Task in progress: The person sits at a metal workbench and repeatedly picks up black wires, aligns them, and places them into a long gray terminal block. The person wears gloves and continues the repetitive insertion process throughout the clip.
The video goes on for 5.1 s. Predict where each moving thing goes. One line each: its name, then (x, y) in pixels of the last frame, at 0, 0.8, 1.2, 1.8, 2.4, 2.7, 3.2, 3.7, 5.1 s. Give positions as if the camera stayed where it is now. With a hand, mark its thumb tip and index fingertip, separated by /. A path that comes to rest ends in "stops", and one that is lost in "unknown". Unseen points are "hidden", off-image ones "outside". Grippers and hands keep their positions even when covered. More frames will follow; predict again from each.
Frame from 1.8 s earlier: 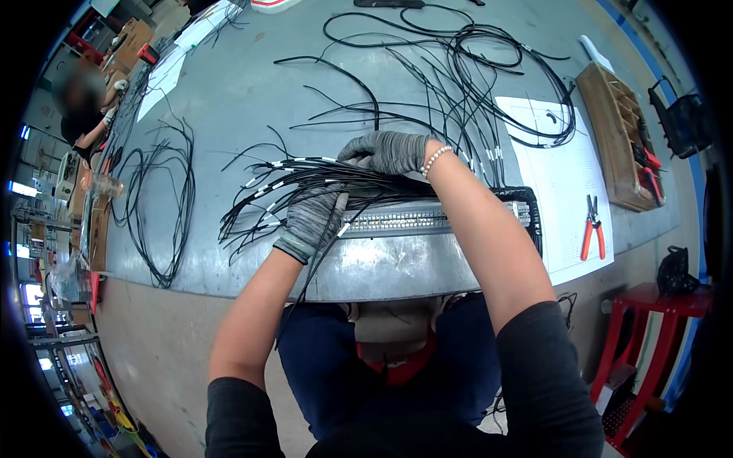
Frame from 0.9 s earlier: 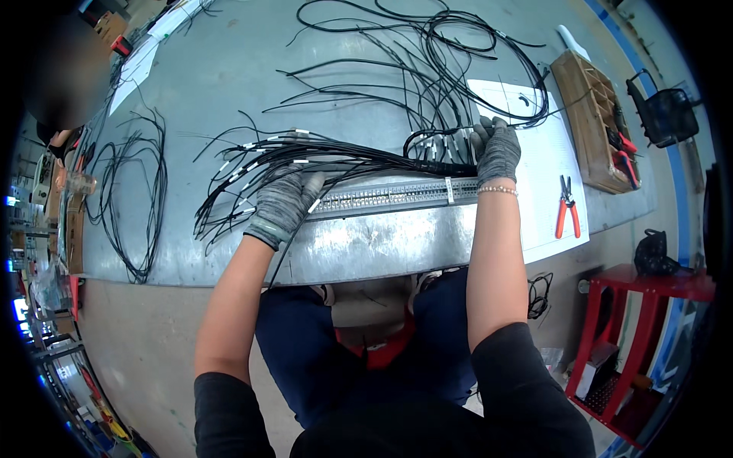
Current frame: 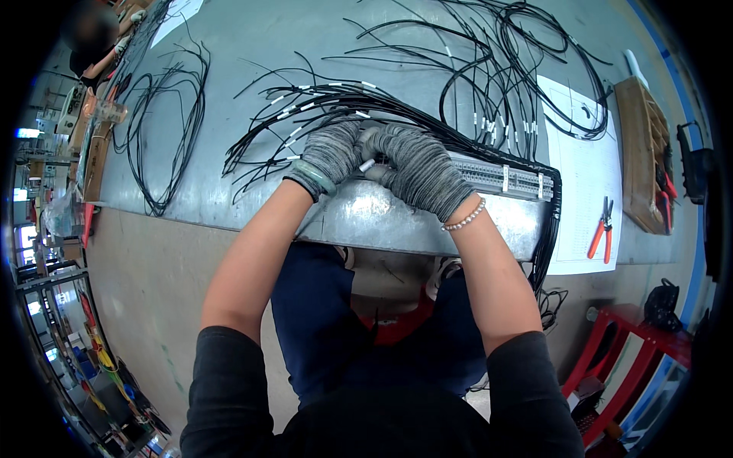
bundle of black wires with white labels: (338, 105) (338, 102) (353, 104) (353, 100) (364, 99) (363, 99) (362, 103) (364, 101) (381, 110)
single black wire with white label: (448, 50) (448, 50) (448, 50) (448, 50) (448, 50) (448, 50) (448, 50) (448, 50) (498, 86)
left hand: (378, 136)/(361, 133) (379, 131)/(360, 127) (382, 128)/(355, 121) (389, 137)/(358, 121) (387, 137)/(355, 120) (381, 125)/(352, 118) (384, 135)/(355, 118) (384, 138)/(366, 120) (349, 137)/(336, 124)
right hand: (369, 166)/(368, 151) (409, 109)/(409, 102) (440, 96)/(441, 103) (404, 115)/(406, 107) (408, 122)/(418, 103) (411, 123)/(418, 109) (413, 127)/(417, 114) (430, 103)/(437, 85) (523, 97)/(508, 103)

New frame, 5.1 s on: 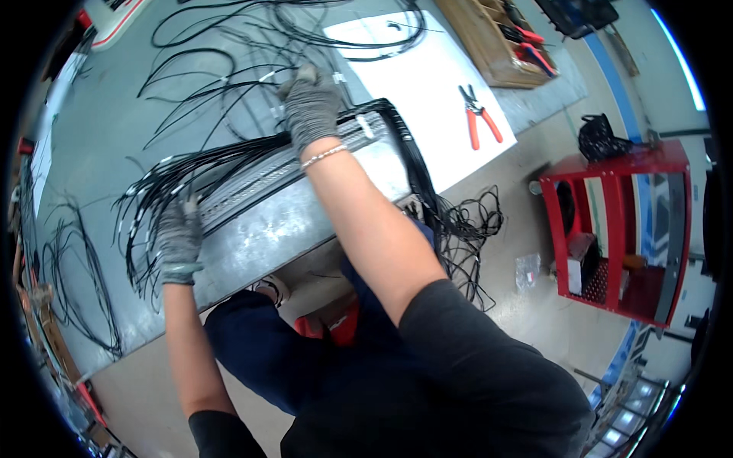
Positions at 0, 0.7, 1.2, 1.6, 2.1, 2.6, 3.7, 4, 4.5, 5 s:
bundle of black wires with white labels: (200, 164) (233, 165) (233, 165) (233, 165) (233, 165) (180, 178) (182, 182) (182, 182) (186, 179) (189, 173)
single black wire with white label: (268, 77) (233, 76) (271, 60) (375, 46) (270, 105) (261, 115) (262, 117) (265, 114) (259, 120) (275, 99)
left hand: (193, 202)/(181, 197) (165, 93)/(167, 79) (221, 44)/(217, 21) (326, 67)/(324, 47) (268, 106)/(261, 107) (257, 110)/(259, 115) (257, 135)/(259, 125) (263, 135)/(261, 127) (270, 156)/(265, 140) (272, 153)/(268, 137)
right hand: (306, 64)/(297, 79) (255, 92)/(249, 98) (284, 48)/(284, 45) (386, 24)/(374, 29) (353, 24)/(335, 18) (296, 138)/(294, 135) (296, 141)/(291, 138) (294, 142)/(291, 138) (276, 134)/(284, 132) (281, 113)/(292, 116)

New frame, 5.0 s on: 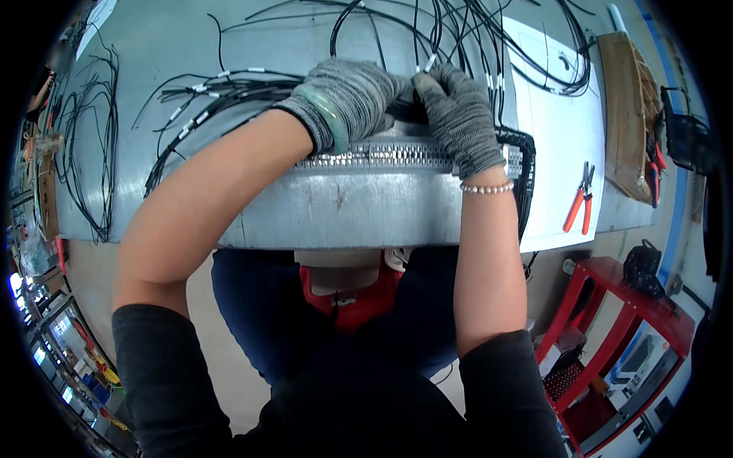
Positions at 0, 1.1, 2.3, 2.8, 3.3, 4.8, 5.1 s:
bundle of black wires with white labels: (269, 94) (321, 118) (297, 116) (297, 117) (417, 102) (337, 108) (337, 107)
single black wire with white label: (431, 62) (433, 62) hidden hidden hidden (423, 57) (409, 55)
left hand: (383, 114)/(385, 92) (399, 100)/(397, 88) (387, 107)/(390, 95) (389, 111)/(388, 84) (390, 99)/(399, 81) (399, 87)/(398, 66) (395, 89)/(384, 64)
right hand: (420, 77)/(425, 84) (422, 78)/(425, 87) (436, 63)/(433, 71) (436, 56)/(436, 61) (441, 58)/(443, 67) (412, 118)/(425, 95) (410, 121)/(420, 96)

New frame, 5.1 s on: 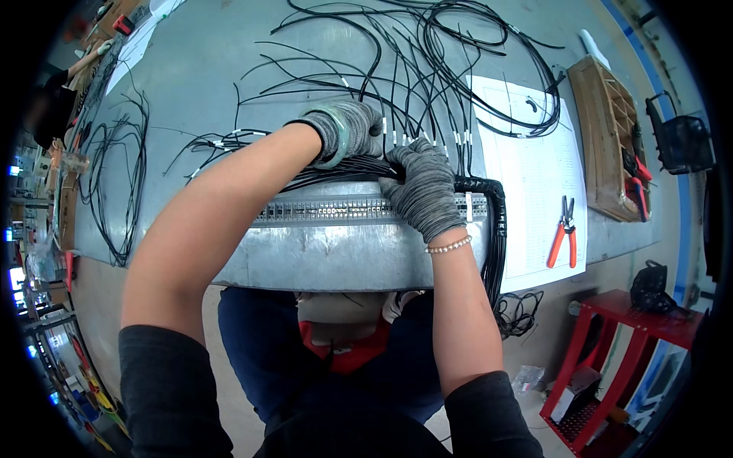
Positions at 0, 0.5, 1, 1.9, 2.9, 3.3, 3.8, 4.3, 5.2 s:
bundle of black wires with white labels: (326, 172) (329, 166) (334, 168) (336, 165) (342, 169) (334, 170) (290, 161) (282, 166) (375, 191)
single black wire with white label: (384, 125) (386, 124) (393, 129) (379, 139) (382, 127) (390, 128) (407, 140) (395, 143) hidden
left hand: (374, 155)/(366, 134) (380, 129)/(374, 120) (410, 126)/(404, 116) (384, 124)/(373, 133) (386, 150)/(382, 145) (393, 148)/(389, 144) (406, 155)/(399, 141) (391, 152)/(391, 145) (473, 126)/(458, 113)
right hand: (387, 181)/(394, 159) (384, 182)/(392, 159) (384, 182)/(389, 153) (380, 180)/(385, 151) (384, 183)/(403, 157) (382, 184)/(402, 160) (384, 181)/(404, 154) (403, 115)/(405, 104) (526, 81)/(487, 82)

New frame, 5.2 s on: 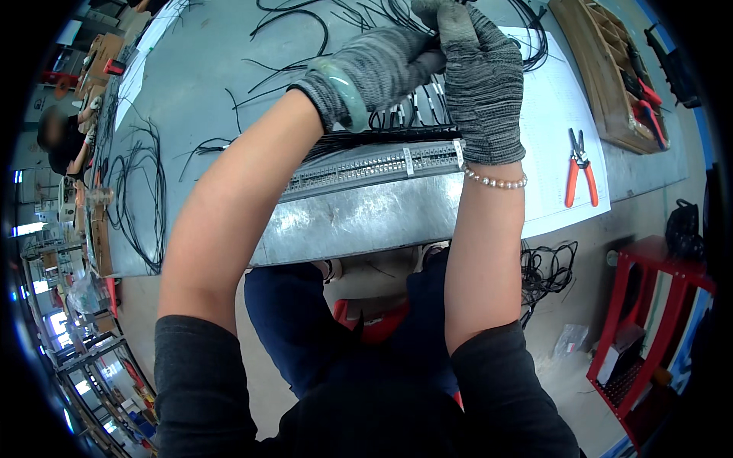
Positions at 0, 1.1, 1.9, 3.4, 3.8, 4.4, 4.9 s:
bundle of black wires with white labels: (332, 142) (273, 149) (274, 133) (272, 154) (281, 154) stops
left hand: (434, 68)/(423, 61) (371, 142)/(361, 138) (363, 132)/(356, 121) (370, 136)/(362, 129) (368, 137)/(356, 138) (366, 136)/(356, 137) (367, 135)/(358, 132)
right hand: (443, 2)/(414, 18) (387, 135)/(389, 130) (387, 132)/(394, 113) (366, 103)/(379, 103) (372, 109)/(391, 104) (372, 104)/(378, 107) (361, 109)/(371, 106)

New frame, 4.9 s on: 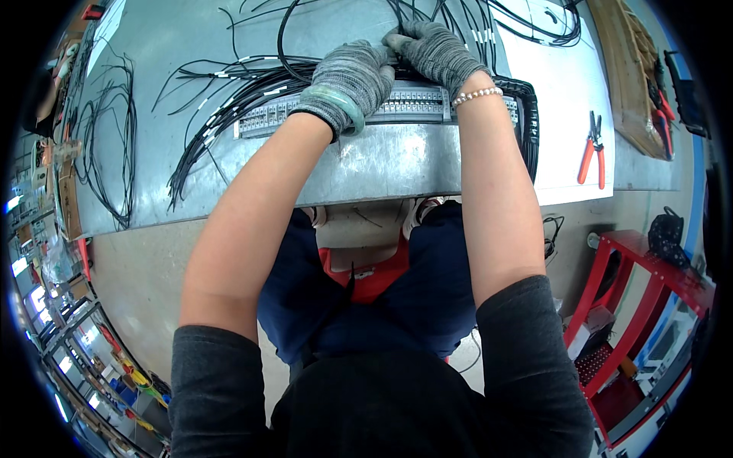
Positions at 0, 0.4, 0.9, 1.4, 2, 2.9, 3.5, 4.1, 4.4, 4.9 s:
single black wire with white label: (395, 43) (396, 41) (397, 39) (402, 40) (399, 43) hidden hidden hidden hidden (422, 47)
left hand: (391, 68)/(377, 64) (391, 65)/(374, 62) (389, 66)/(374, 63) (390, 66)/(375, 64) (389, 67)/(374, 66) (391, 71)/(382, 65) (394, 74)/(391, 63) (393, 73)/(386, 62) (397, 72)/(385, 67) (405, 74)/(398, 71)
right hand: (388, 39)/(395, 39) (399, 34)/(401, 38) (391, 47)/(394, 39) (397, 50)/(398, 41) (402, 34)/(402, 37) (397, 41)/(421, 44) (404, 56)/(424, 55) (395, 36)/(425, 54) (397, 34)/(418, 29) outside

